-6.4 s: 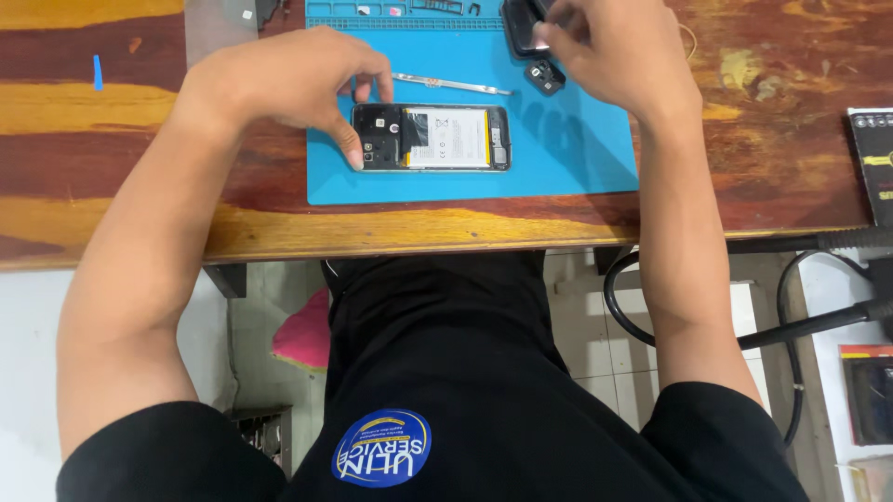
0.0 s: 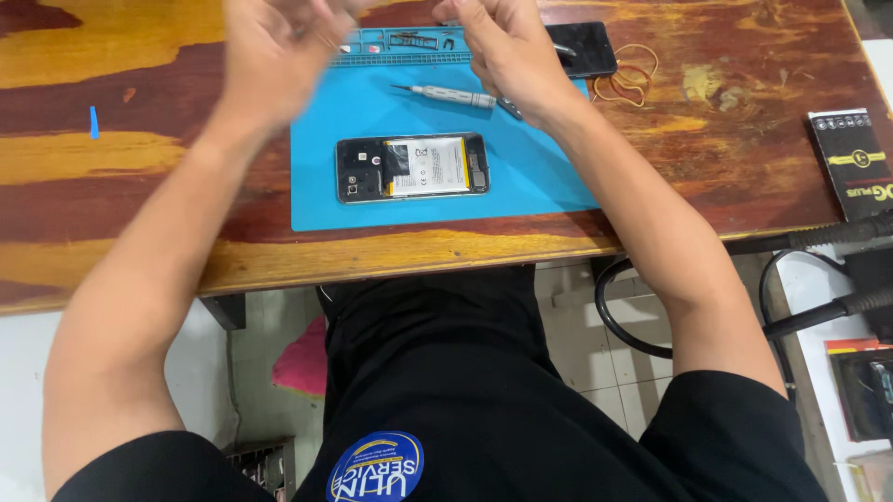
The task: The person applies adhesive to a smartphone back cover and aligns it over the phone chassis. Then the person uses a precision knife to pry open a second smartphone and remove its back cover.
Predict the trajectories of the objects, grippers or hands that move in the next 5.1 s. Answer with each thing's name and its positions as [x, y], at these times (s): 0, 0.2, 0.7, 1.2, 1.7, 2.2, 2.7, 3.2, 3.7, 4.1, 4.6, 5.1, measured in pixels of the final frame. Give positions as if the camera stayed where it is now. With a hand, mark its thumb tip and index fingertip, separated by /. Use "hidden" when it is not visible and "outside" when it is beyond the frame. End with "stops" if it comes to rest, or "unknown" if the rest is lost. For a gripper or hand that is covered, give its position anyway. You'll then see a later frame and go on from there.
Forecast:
translucent phone back cover: hidden [419, 55] [388, 76] [348, 66] [344, 69] [338, 62] [338, 71] [332, 77] [332, 81] [327, 83] [320, 80] [319, 81]
silver precision knife: hidden [499, 8] [412, 8] [436, 24] [433, 35] [430, 34] [428, 57] [417, 83] [411, 97] [407, 112] [407, 104] [404, 118]
left hand: [361, 14]/[350, 6] [416, 132]/[394, 83] [386, 25]/[394, 21] outside outside outside/[358, 3] outside/[354, 2] outside/[332, 14] outside/[328, 36] outside/[321, 30] outside/[311, 27] outside/[310, 25]
right hand: [468, 4]/[451, 31] outside/[472, 27] [435, 31]/[432, 40] [454, 34]/[450, 43] [450, 35]/[443, 37] [442, 39]/[445, 34] [436, 63]/[435, 60] [428, 86]/[425, 87] [422, 97]/[418, 97] [413, 114]/[412, 110] [420, 108]/[417, 103] [417, 122]/[416, 120]

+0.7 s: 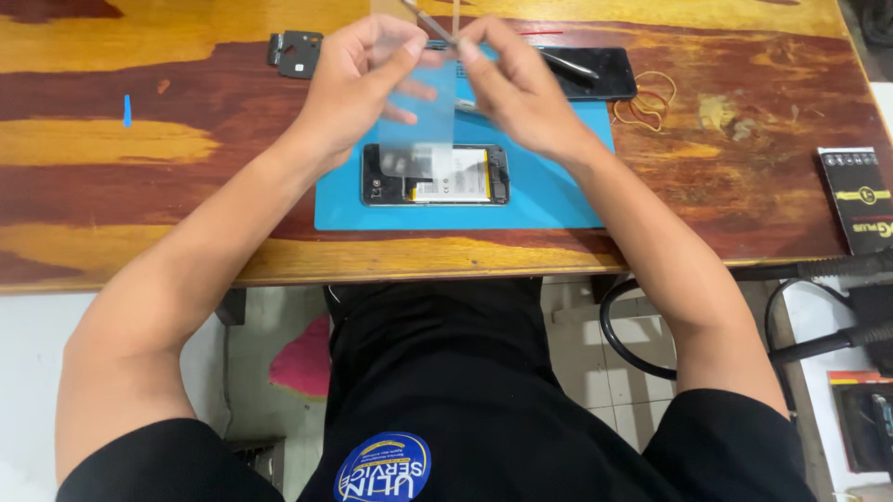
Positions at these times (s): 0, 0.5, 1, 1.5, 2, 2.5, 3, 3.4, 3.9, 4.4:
translucent phone back cover: [416, 95] [379, 83] [376, 86] [371, 79] [371, 87] [363, 92] [361, 96] [356, 98] [348, 93] [347, 95]
silver precision knife: [444, 33] [464, 49] [462, 59] [460, 58] [456, 79] [444, 103] [439, 116] [433, 129] [434, 122] [430, 135]
left hand: [419, 47]/[425, 44] [395, 16]/[396, 16] [397, 24]/[391, 18] [390, 14]/[394, 26] [384, 17]/[390, 25] [373, 17]/[368, 34] [370, 16]/[361, 54] [355, 15]/[354, 48] [336, 14]/[344, 45] [334, 11]/[343, 42]
right hand: [464, 55]/[460, 63] [481, 59]/[476, 67] [478, 61]/[472, 61] [471, 63]/[473, 59] [464, 85]/[462, 82] [455, 107]/[451, 107] [449, 117]/[445, 116] [439, 132]/[438, 128] [446, 127]/[442, 121] [442, 140]/[441, 137]

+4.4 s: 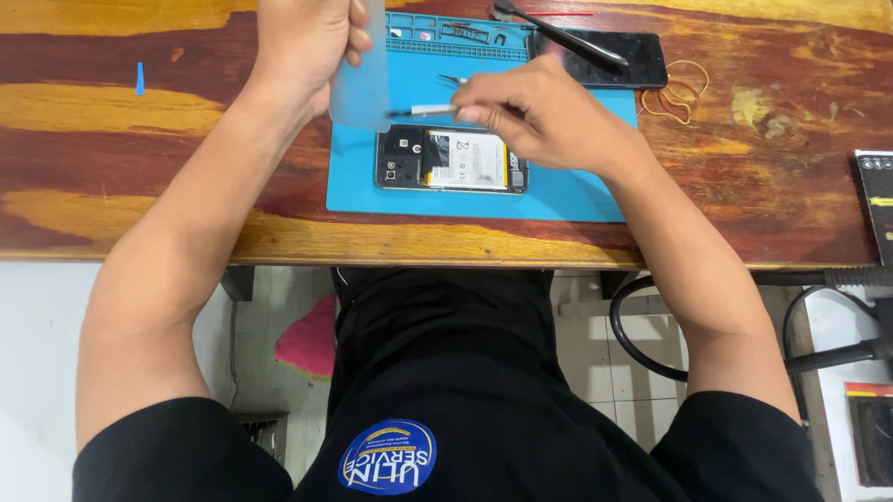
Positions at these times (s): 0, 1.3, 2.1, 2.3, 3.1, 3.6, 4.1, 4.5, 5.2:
translucent phone back cover: [360, 61] [372, 74] [399, 71] [398, 72] [404, 74] [402, 74] [398, 74] [394, 73] [390, 72]
silver precision knife: [446, 109] [479, 48] [483, 37] [483, 35] [469, 61] [465, 66] [459, 76] [453, 87] [443, 105]
left hand: outside/[358, 3] outside/[397, 13] outside outside outside/[418, 8] outside outside/[419, 15] outside/[399, 40] outside/[404, 21]
right hand: [459, 115]/[458, 112] [480, 61]/[495, 77] [490, 48]/[520, 81] [489, 45]/[520, 82] [475, 68]/[516, 101] [471, 74]/[513, 110] [465, 84]/[509, 119] [458, 92]/[498, 123] [445, 114]/[481, 136]

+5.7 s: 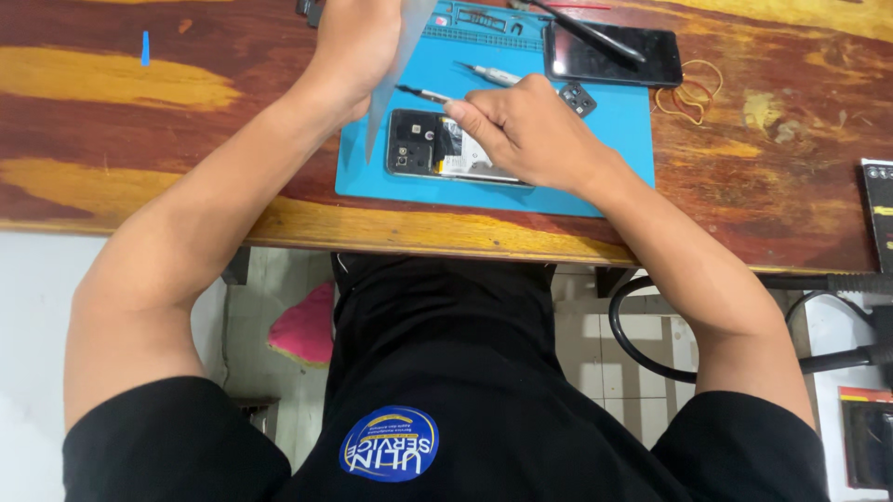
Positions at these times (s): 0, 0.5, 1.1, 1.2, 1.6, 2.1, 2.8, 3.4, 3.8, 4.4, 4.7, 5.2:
translucent phone back cover: [396, 61] [395, 65] [395, 64] [391, 67] [390, 67] [390, 69] [384, 67] [395, 70] [411, 69] [423, 80] [416, 84] [411, 87]
silver precision knife: [448, 100] [446, 101] [437, 111] [435, 125] [434, 121] [429, 138] [427, 144] [461, 82] [477, 62] [508, 29] [523, 12] [515, 25]
left hand: outside/[407, 12] outside/[412, 13] outside/[406, 20] outside/[404, 18] outside/[406, 15] outside/[407, 12] outside/[399, 6] outside/[397, 24] outside/[397, 37] [457, 11]/[455, 13] stops
right hand: [450, 110]/[489, 138] [450, 108]/[489, 139] [441, 121]/[488, 145] [438, 135]/[479, 153] [437, 134]/[479, 155] [431, 147]/[474, 162] [427, 155]/[465, 161] [469, 92]/[508, 118] [485, 71]/[530, 101] [540, 13]/[558, 38] [529, 16]/[556, 48] [520, 34]/[538, 58]

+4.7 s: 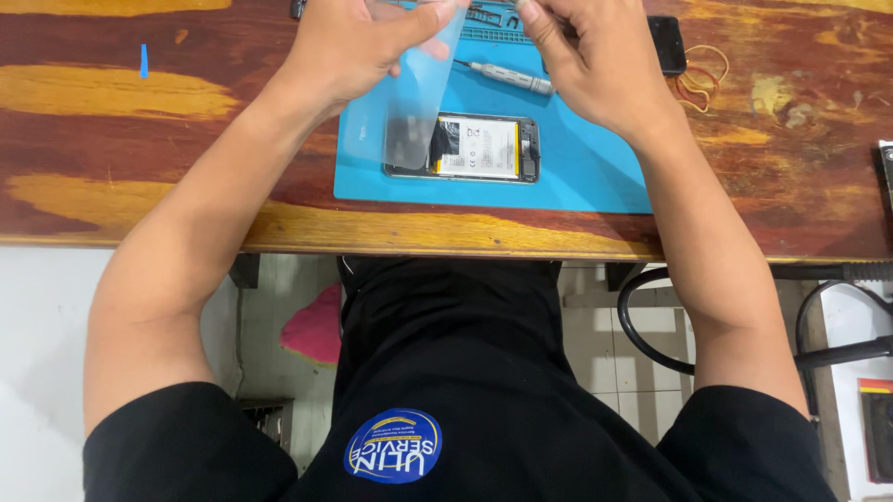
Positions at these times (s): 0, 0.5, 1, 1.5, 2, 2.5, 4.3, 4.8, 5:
translucent phone back cover: [407, 81] [402, 84] [385, 72] [368, 79] [387, 73] hidden [432, 6] [415, 1] [422, 10]
silver precision knife: [513, 3] [506, 17] [497, 18] [486, 19] hidden hidden hidden hidden outside
left hand: [448, 12]/[447, 5] [444, 9]/[448, 3] outside/[404, 12] outside/[461, 99] outside/[461, 68] [429, 1]/[438, 11] [427, 30]/outside [426, 27]/outside [436, 41]/outside
right hand: [520, 7]/[549, 39] [511, 26]/[531, 50] outside/[538, 18] [496, 26]/[511, 45] [521, 1]/[527, 23] [518, 5]/[515, 23] outside/[525, 31] outside/[513, 9] [521, 3]/[510, 1]

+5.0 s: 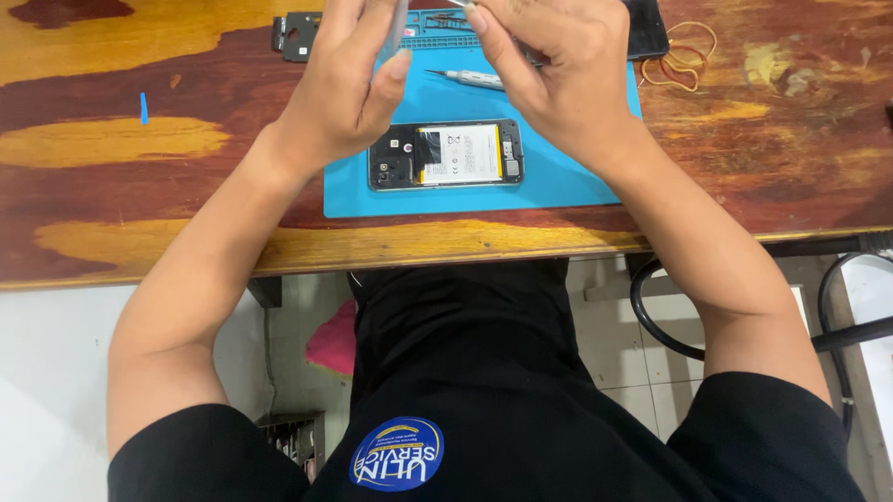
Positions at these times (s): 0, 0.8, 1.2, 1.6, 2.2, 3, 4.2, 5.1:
translucent phone back cover: [393, 31] [390, 41] [388, 46] [387, 63] [373, 97] [360, 101] hidden [404, 71]
silver precision knife: [466, 4] [464, 2] [463, 1] [468, 3] [472, 4] [441, 64] [401, 151] [453, 60]
left hand: [409, 58]/outside [396, 46]/outside [396, 44]/outside [375, 28]/outside outside/[393, 9] outside/[366, 23] unknown
right hand: [485, 11]/[474, 11] outside/[498, 22] [478, 8]/[475, 9] [492, 2]/[495, 16] [485, 10]/[489, 31] [449, 69]/[464, 75] [412, 159]/[435, 150] [437, 82]/[450, 100]

